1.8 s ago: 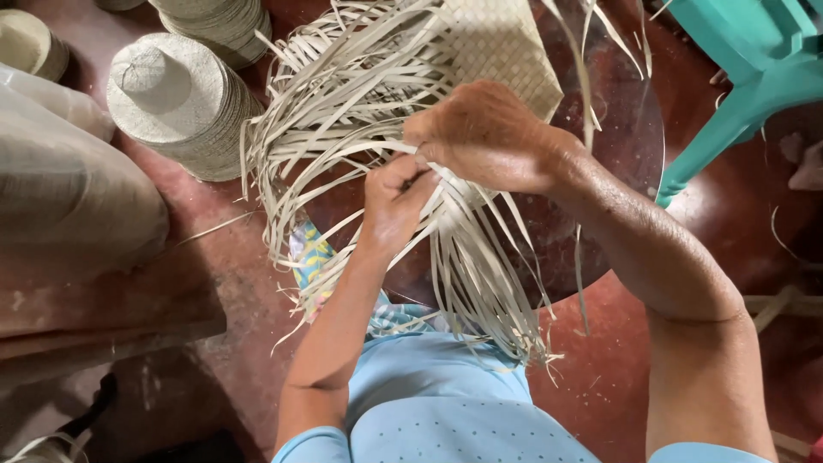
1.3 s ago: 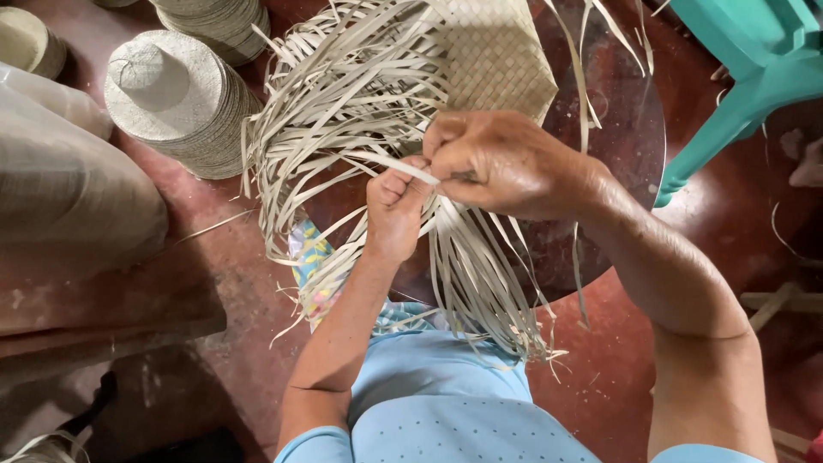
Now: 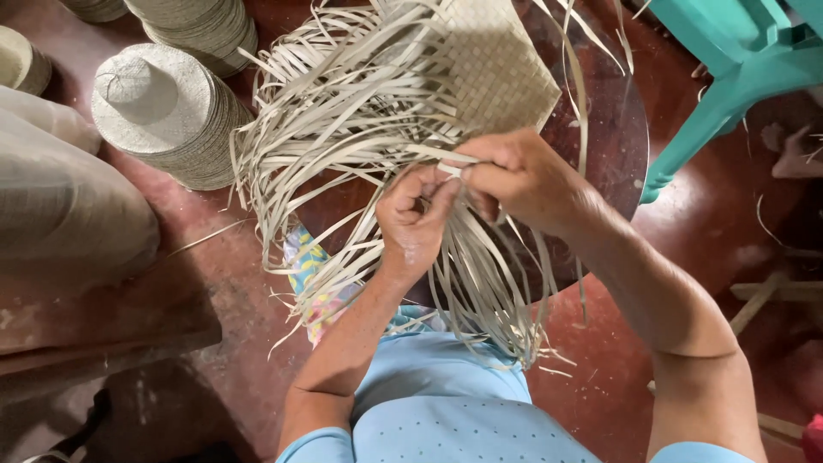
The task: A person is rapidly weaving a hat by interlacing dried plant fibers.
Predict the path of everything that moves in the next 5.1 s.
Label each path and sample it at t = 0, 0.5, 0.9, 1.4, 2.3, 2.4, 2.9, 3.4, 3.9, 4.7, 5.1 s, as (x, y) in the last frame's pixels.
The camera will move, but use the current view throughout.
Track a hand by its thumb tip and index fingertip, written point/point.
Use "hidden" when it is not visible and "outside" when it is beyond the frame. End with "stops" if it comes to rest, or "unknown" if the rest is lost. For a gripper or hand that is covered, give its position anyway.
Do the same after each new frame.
left hand: (454, 177)/(450, 176) (442, 172)/(447, 186) (439, 165)/(442, 170) (447, 167)/(447, 173) (455, 172)/(457, 179) (458, 174)/(458, 184) (448, 167)/(421, 193) (437, 165)/(433, 158) (446, 164)/(449, 157) (463, 167)/(460, 161) (446, 156)/(429, 183)
right hand: (466, 178)/(463, 201) (441, 160)/(426, 158) (458, 203)/(453, 203) (482, 198)/(497, 204) (475, 184)/(485, 206) (467, 177)/(470, 198) (434, 136)/(449, 145) (460, 169)/(495, 178) (498, 187)/(524, 193) (472, 164)/(488, 186) (455, 139)/(481, 150)

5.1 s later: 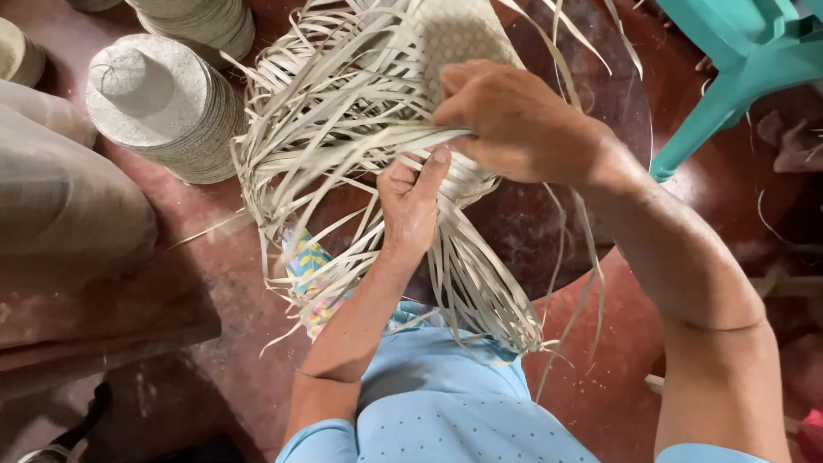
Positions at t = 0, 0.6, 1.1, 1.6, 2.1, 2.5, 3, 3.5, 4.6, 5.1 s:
left hand: (444, 153)/(427, 181) (447, 157)/(440, 180) (457, 161)/(420, 201) (452, 162)/(450, 170) (453, 155)/(441, 182) (452, 157)/(451, 169) (359, 112)/(363, 102) (336, 171)/(309, 166) (436, 153)/(414, 155) (431, 153)/(413, 169)
right hand: (453, 137)/(480, 148) (449, 133)/(466, 132) (433, 127)/(459, 128) (504, 180)/(520, 182) (480, 278)/(463, 230) (478, 223)/(506, 181) (519, 213)/(521, 209) (503, 216)/(507, 217) (467, 119)/(482, 119) (485, 104)/(478, 95)

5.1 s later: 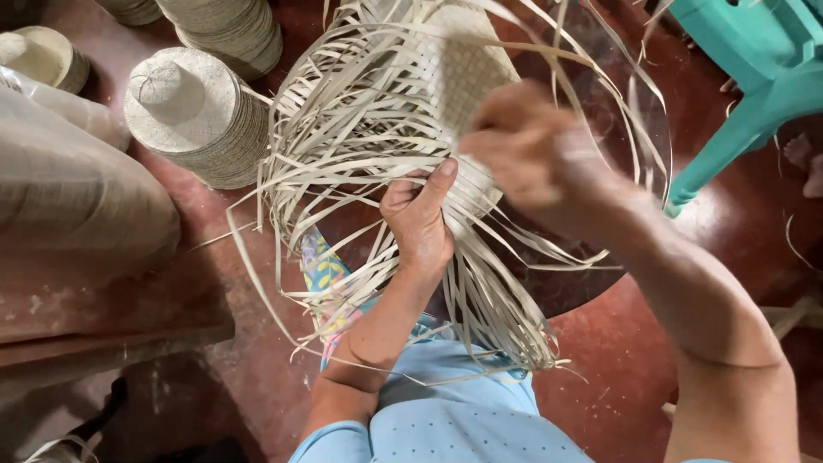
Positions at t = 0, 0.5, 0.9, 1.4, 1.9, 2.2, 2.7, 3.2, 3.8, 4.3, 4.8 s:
partly woven straw hat with loose fiber strips: (444, 141) (432, 143) (430, 145) (432, 139) (420, 133) (424, 132) (418, 133) (418, 135) (503, 129) (471, 135) (481, 135)
left hand: (451, 168)/(433, 182) (422, 144)/(434, 158) (430, 200)/(408, 197) (191, 302)/(196, 301) (352, 234)/(340, 218) (389, 219)/(387, 202) (416, 193)/(417, 197) (421, 200)/(421, 212) (490, 193)/(490, 198) (469, 190)/(477, 190) (470, 191)/(471, 193)
right hand: (506, 122)/(499, 113) (451, 159)/(453, 167) (447, 159)/(447, 171) (481, 151)/(472, 167) (451, 93)/(456, 94) (455, 80)/(457, 79) (458, 37)/outside (431, 1)/outside (644, 97)/(637, 90) (481, 153)/(482, 159) (464, 157)/(468, 163)

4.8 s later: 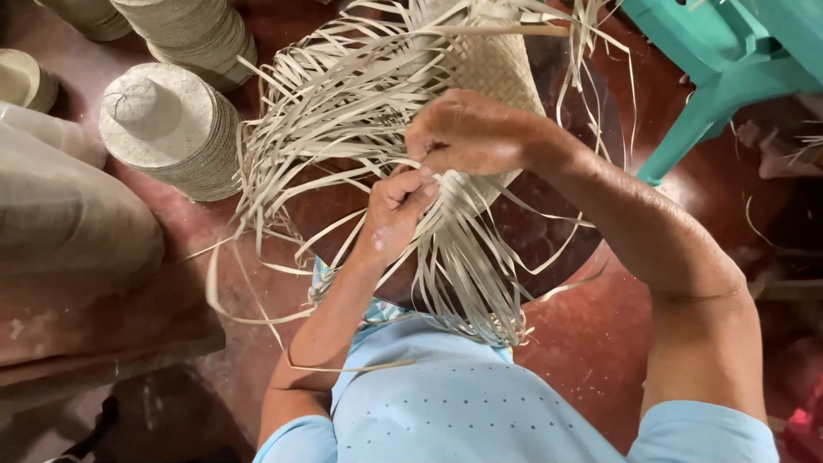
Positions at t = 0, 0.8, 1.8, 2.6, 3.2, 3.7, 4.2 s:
partly woven straw hat with loose fiber strips: (444, 141) (447, 139) (447, 147) (431, 136) (428, 127) (436, 133) (439, 127)
left hand: (439, 192)/(440, 194) (443, 180)/(452, 181) (449, 184)/(451, 184) (445, 171)/(448, 178) (443, 174)/(443, 180) (443, 167)/(443, 174) (453, 170)/(456, 172)
right hand: (429, 162)/(433, 167) (445, 218)/(456, 212) (464, 211)/(468, 203) (437, 169)/(426, 160) (426, 148)/(436, 145) (446, 200)/(477, 194) (478, 205)/(499, 204)

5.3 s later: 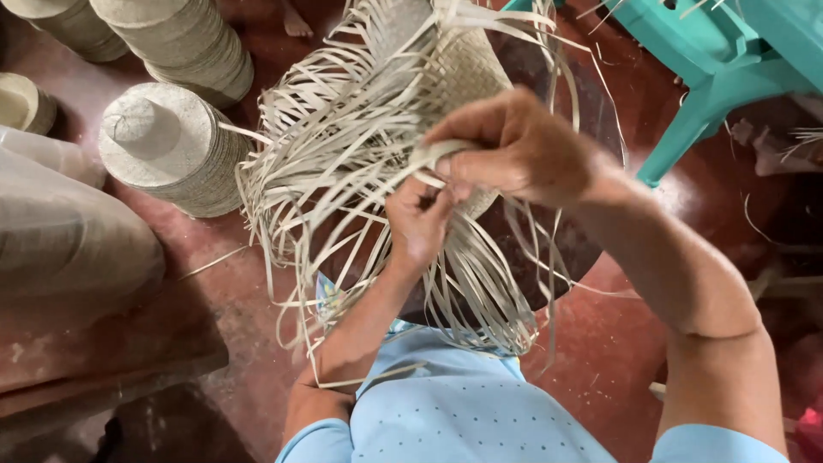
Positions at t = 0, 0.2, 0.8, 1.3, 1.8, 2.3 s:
partly woven straw hat with loose fiber strips: (427, 147) (427, 147) (428, 145) (428, 145) (420, 142) (407, 146)
left hand: (463, 185)/(457, 197) (456, 182)/(451, 188) (441, 162)/(442, 172) (459, 157)/(458, 179) (460, 175)/(455, 189) (435, 181)/(445, 198)
right hand: (448, 172)/(438, 175) (445, 155)/(446, 155) (466, 212)/(485, 208) (489, 194)/(510, 206) (434, 163)/(456, 180) (439, 184)/(469, 167)

